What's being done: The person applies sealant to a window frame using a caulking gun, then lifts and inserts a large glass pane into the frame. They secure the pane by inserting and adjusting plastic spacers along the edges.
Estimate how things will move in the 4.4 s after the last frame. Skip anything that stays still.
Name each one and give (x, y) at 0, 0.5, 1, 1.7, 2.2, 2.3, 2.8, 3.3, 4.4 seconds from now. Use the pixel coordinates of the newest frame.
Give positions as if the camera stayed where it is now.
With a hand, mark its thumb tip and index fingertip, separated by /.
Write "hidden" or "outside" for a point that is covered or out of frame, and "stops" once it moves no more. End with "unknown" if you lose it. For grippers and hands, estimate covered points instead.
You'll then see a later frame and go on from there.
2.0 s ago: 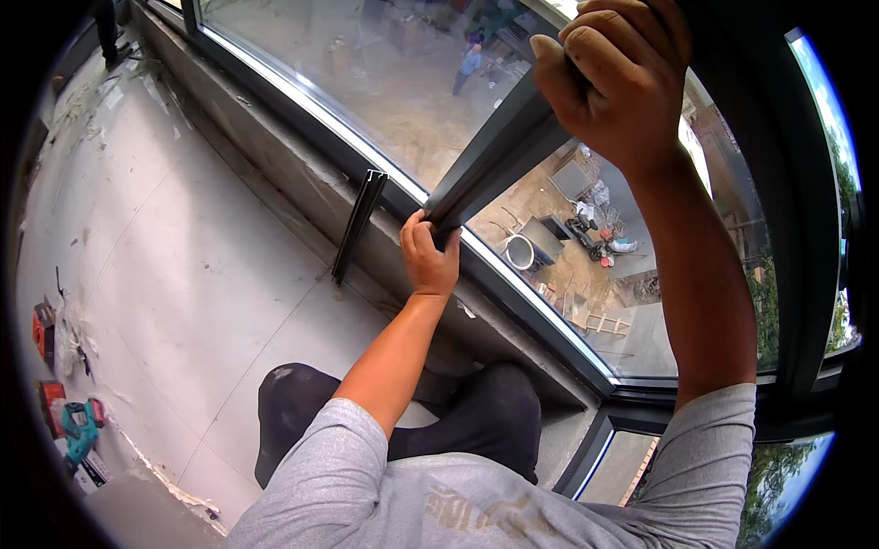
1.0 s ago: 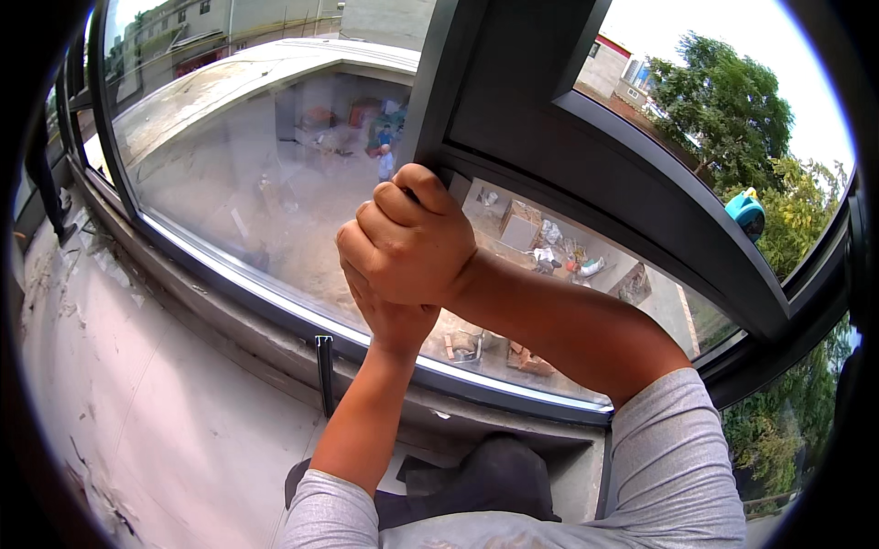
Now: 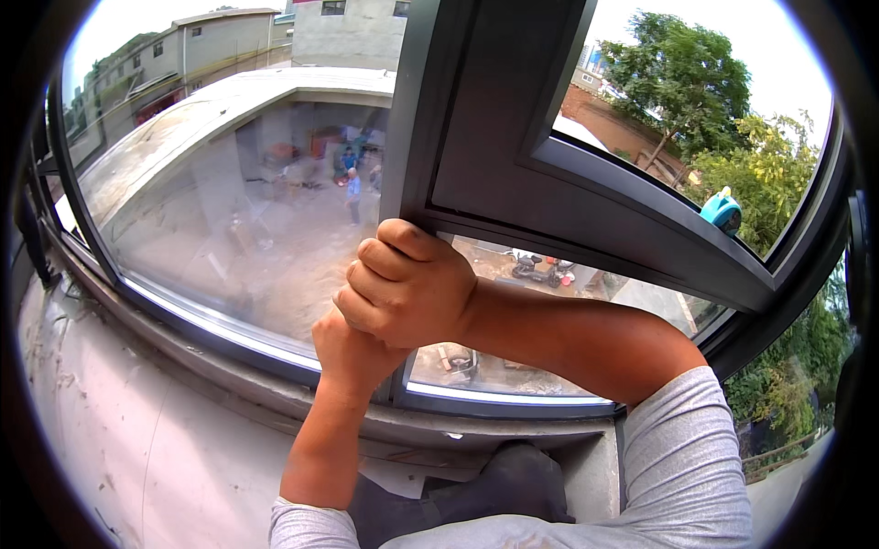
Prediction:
dark gray glazing bead: (340, 432) (340, 432) (340, 432) (340, 432) (340, 432) (343, 410) (336, 421) (447, 444) (582, 458)
left hand: (400, 308)/(384, 297) (384, 304)/(373, 288) (413, 347)/(395, 327) (408, 380)/(397, 365) (384, 390)/(371, 382) (348, 404)/(339, 406) (339, 417)/(323, 414) (422, 438)/(428, 421) (523, 397)/(527, 386)
right hand: (366, 301)/(376, 292) (366, 309)/(376, 298) (372, 335)/(379, 300) (365, 332)/(380, 315) (371, 400)/(390, 394) (419, 439)/(434, 434) (538, 478)/(545, 482) (538, 483)/(544, 486) (573, 501)/(581, 493)

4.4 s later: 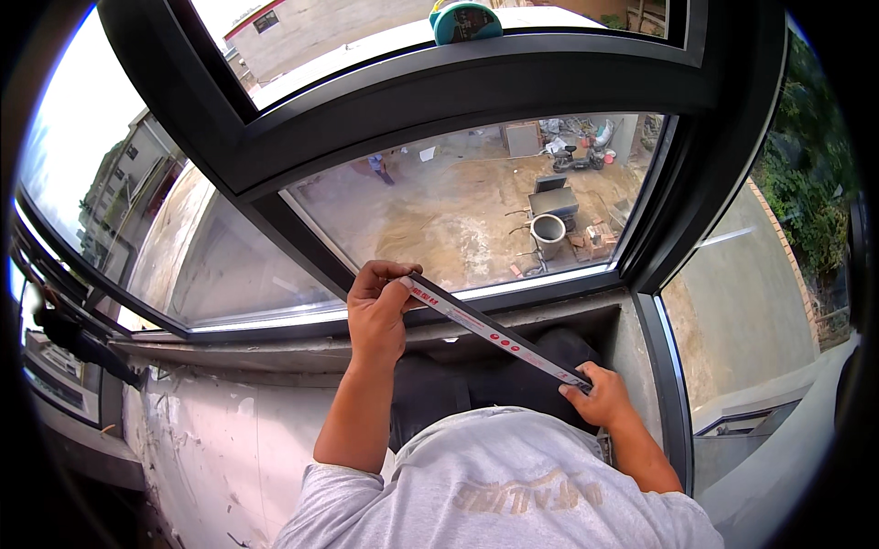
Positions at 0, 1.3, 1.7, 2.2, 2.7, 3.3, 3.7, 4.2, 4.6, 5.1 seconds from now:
dark gray glazing bead: (492, 334) (448, 325) (443, 321) (451, 323) (449, 319) (451, 320) (507, 243) (722, 287) (754, 284) (728, 276)
black rubber gasket strip: hidden hidden hidden hidden hidden hidden (527, 324) (509, 369) (339, 407) (332, 430)
left hand: (402, 280)/(401, 270) (382, 294)/(378, 284) (373, 287)/(379, 286) (376, 288)/(385, 286) (374, 285)/(384, 282) (381, 283)/(403, 274) (494, 351)/(505, 353) (392, 380)/(393, 375) (274, 441)/(272, 442) (262, 377)/(265, 376)
right hand: (564, 390)/(577, 379) (559, 385)/(574, 379) (564, 377)/(572, 368) (567, 384)/(572, 372) (564, 383)/(569, 368) (551, 381)/(573, 370) (551, 364)/(565, 359) (698, 326)/(649, 305) (755, 302)/(706, 293) (699, 301)/(681, 292)

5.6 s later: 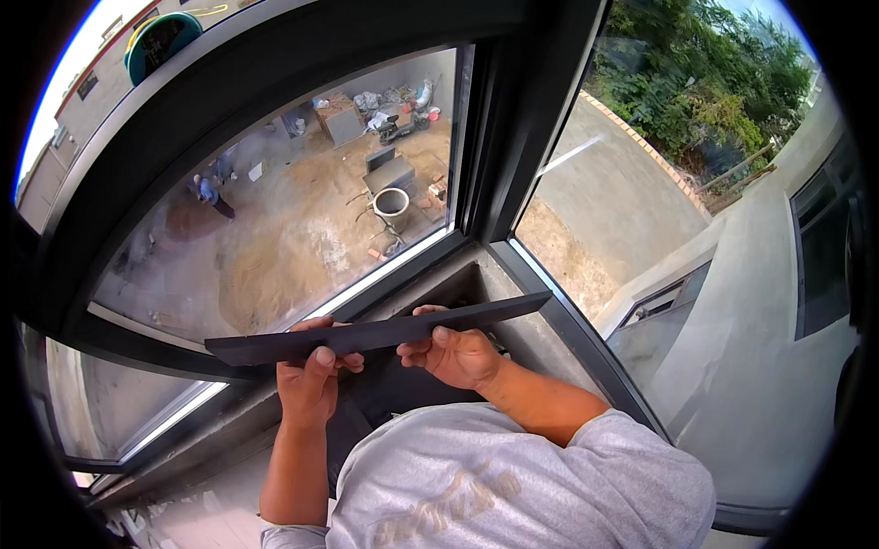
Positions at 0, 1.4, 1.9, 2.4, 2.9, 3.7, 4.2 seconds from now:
dark gray glazing bead: (385, 334) (488, 137) (486, 131) (486, 129) (483, 102) (505, 80) (488, 138)
left hand: (332, 359)/(331, 315) (480, 128)/(466, 113) (472, 148)/(489, 79) (476, 149)/(484, 80) (463, 150)/(465, 117) (478, 171)/(475, 127) (463, 176)/(470, 116)
right hand: (442, 322)/(416, 312) (463, 168)/(478, 175) (465, 171)/(452, 195) (469, 174)/(456, 186) (489, 160)/(500, 165) (432, 135)/(453, 130) (441, 261)/(457, 255)

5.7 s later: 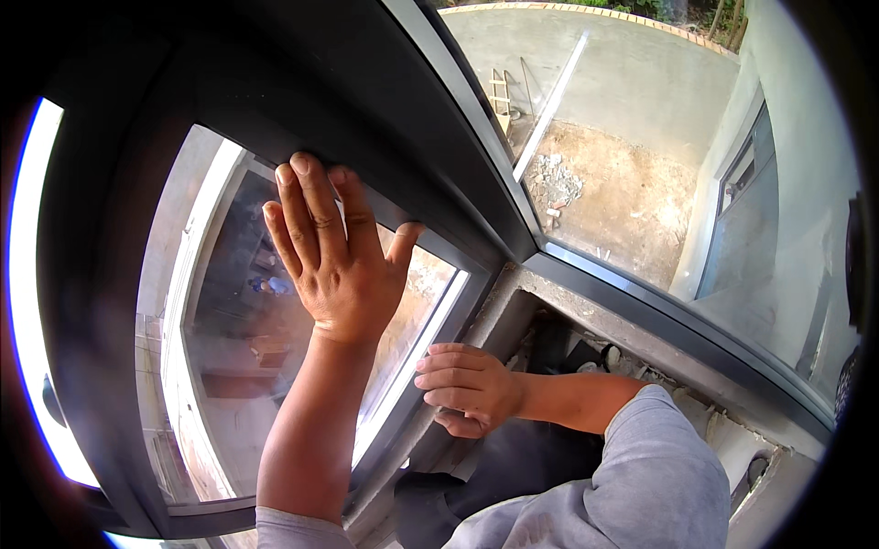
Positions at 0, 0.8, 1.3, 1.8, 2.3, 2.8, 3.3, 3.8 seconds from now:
dark gray glazing bead: (385, 209) (324, 238) (324, 238) hidden hidden hidden hidden hidden
left hand: (415, 225)/(337, 160) (501, 496)/(491, 482) outside/(507, 545) outside outside unknown
right hand: (444, 406)/(438, 394) (538, 447)/(547, 427) (560, 491)/(570, 467) outside (527, 518)/(545, 486) (426, 528)/(430, 510) outside outside

